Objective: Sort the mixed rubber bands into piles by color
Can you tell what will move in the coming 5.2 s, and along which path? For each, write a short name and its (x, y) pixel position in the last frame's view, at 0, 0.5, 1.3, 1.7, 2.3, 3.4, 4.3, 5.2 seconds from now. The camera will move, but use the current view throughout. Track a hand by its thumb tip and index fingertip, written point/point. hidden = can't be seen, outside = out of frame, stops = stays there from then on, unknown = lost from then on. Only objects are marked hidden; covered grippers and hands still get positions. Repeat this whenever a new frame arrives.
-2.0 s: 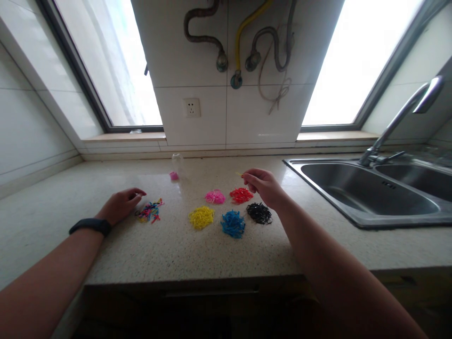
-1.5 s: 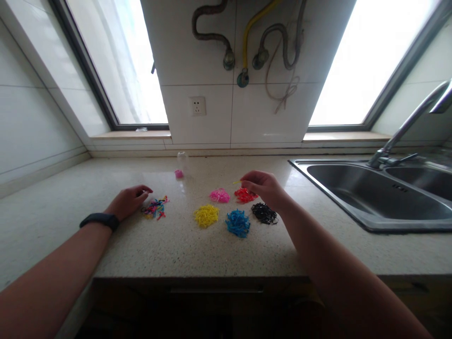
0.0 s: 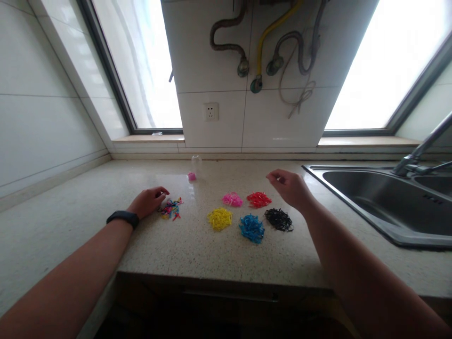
pink rubber band: hidden hidden hidden hidden (168, 202) (194, 193) (227, 198) hidden
left hand: (166, 195)/(168, 195) (166, 193)/(168, 196) (168, 202)/(168, 203) (168, 204)/(168, 205) (169, 203)/(168, 204) (193, 193)/(191, 195) (221, 204)/(226, 191) (227, 203)/(229, 195)
right hand: (269, 177)/(267, 180) (288, 188)/(286, 189) (288, 189)/(286, 191) (288, 188)/(286, 191) (288, 188)/(286, 191) (287, 189)/(286, 191) (285, 190)/(284, 192) (283, 190)/(282, 193)

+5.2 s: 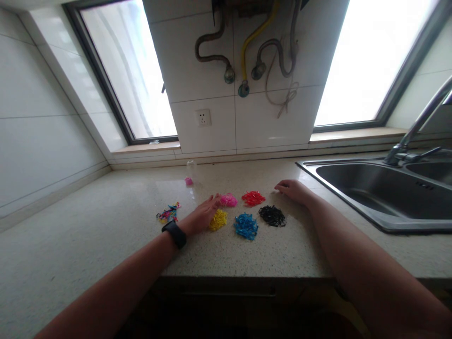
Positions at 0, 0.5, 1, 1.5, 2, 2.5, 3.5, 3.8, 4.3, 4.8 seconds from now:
red rubber band: (175, 220) (175, 220) (175, 220) (175, 220) (175, 220) (175, 220) (175, 217) (176, 217) (187, 218) (246, 187)
left hand: (221, 203)/(224, 196) (191, 184)/(200, 182) (158, 192)/(162, 192) (161, 200)/(163, 197) stops
right hand: (276, 188)/(276, 190) (278, 187)/(278, 190) (278, 188)/(278, 191) (277, 190)/(277, 192) (239, 187)/(238, 188) (183, 222)/(183, 218) (177, 219)/(182, 218) (175, 218)/(182, 217) (192, 218)/(194, 218) (247, 190)/(249, 194)

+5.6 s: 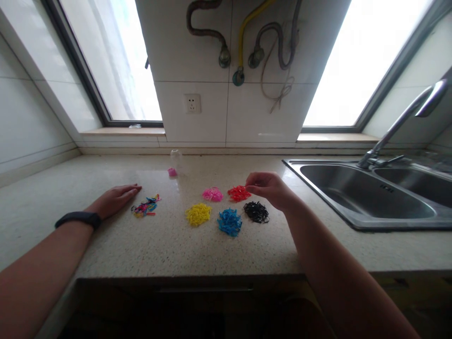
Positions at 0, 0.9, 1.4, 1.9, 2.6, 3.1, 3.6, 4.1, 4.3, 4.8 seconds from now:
blue rubber band: hidden hidden hidden hidden (147, 198) (155, 192) (189, 201) (210, 209) (216, 212) (218, 212)
left hand: (138, 191)/(140, 188) (139, 192)/(140, 188) (139, 191)/(142, 189) (148, 195)/(153, 193) (147, 196)/(147, 197) (153, 191)/(153, 192) (184, 198)/(184, 199) (206, 210)/(206, 212) (210, 211)/(211, 216) (215, 212)/(215, 219)
right hand: (245, 189)/(247, 188) (253, 186)/(254, 191) stops

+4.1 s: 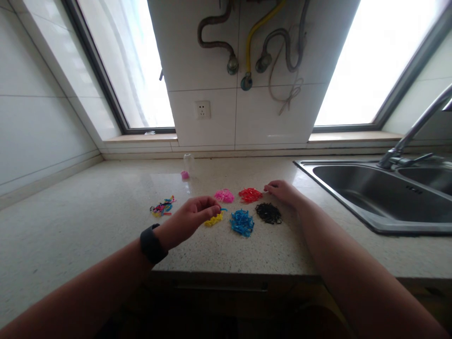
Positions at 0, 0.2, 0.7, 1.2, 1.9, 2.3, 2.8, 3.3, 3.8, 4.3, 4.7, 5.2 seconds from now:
blue rubber band: (224, 209) (230, 213) (231, 213) (232, 213) (233, 216) hidden hidden hidden hidden hidden hidden hidden
left hand: (220, 210)/(220, 213) (225, 212)/(225, 216) (229, 212)/(229, 219) (229, 210)/(227, 218) (229, 218)/(230, 217) (231, 236)/(240, 220) (232, 236)/(238, 221) (228, 232)/(235, 217) (226, 231)/(230, 225) (227, 233)/(231, 228) (220, 225)/(222, 224) (170, 188)/(172, 189)

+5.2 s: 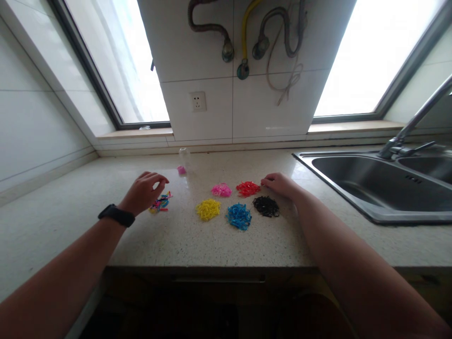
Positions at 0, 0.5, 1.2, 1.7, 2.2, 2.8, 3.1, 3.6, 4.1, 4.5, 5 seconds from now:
red rubber band: (165, 210) (165, 210) (165, 210) (164, 209) (182, 203) (254, 172) (258, 174) (259, 174) (258, 175) (257, 177) (257, 180)
left hand: (165, 183)/(168, 185) (150, 188)/(153, 190) stops
right hand: (262, 181)/(262, 185) (261, 181)/(260, 183) (185, 214)/(171, 207) (177, 219)/(164, 213) (196, 205)/(185, 206) (255, 174)/(256, 174) (260, 176)/(262, 176) stops

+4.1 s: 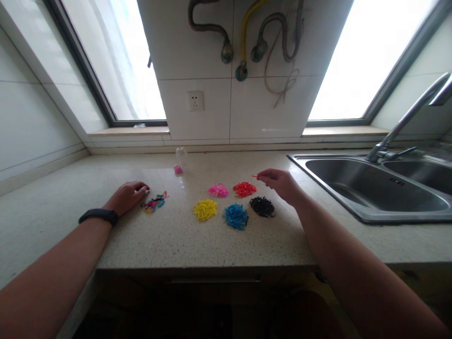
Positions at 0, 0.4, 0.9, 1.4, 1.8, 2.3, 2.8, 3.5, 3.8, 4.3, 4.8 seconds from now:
red rubber band: (255, 176) (254, 178) (254, 180) (254, 180) (255, 183) (253, 187) hidden hidden hidden hidden hidden
left hand: (147, 189)/(149, 190) (147, 189)/(149, 191) (147, 190)/(149, 191) (147, 190)/(149, 191) (148, 190)/(149, 191) (147, 190)/(148, 191) (148, 190)/(149, 191) (148, 190)/(149, 191) (154, 191)/(155, 191) (158, 195)/(158, 195) (159, 196)/(158, 196)
right hand: (258, 177)/(258, 177) (258, 178)/(257, 177) (258, 177)/(256, 177) (258, 178)/(257, 178) (258, 181)/(257, 180) (257, 188)/(255, 188) (257, 187)/(254, 187) (261, 184)/(258, 184) stops

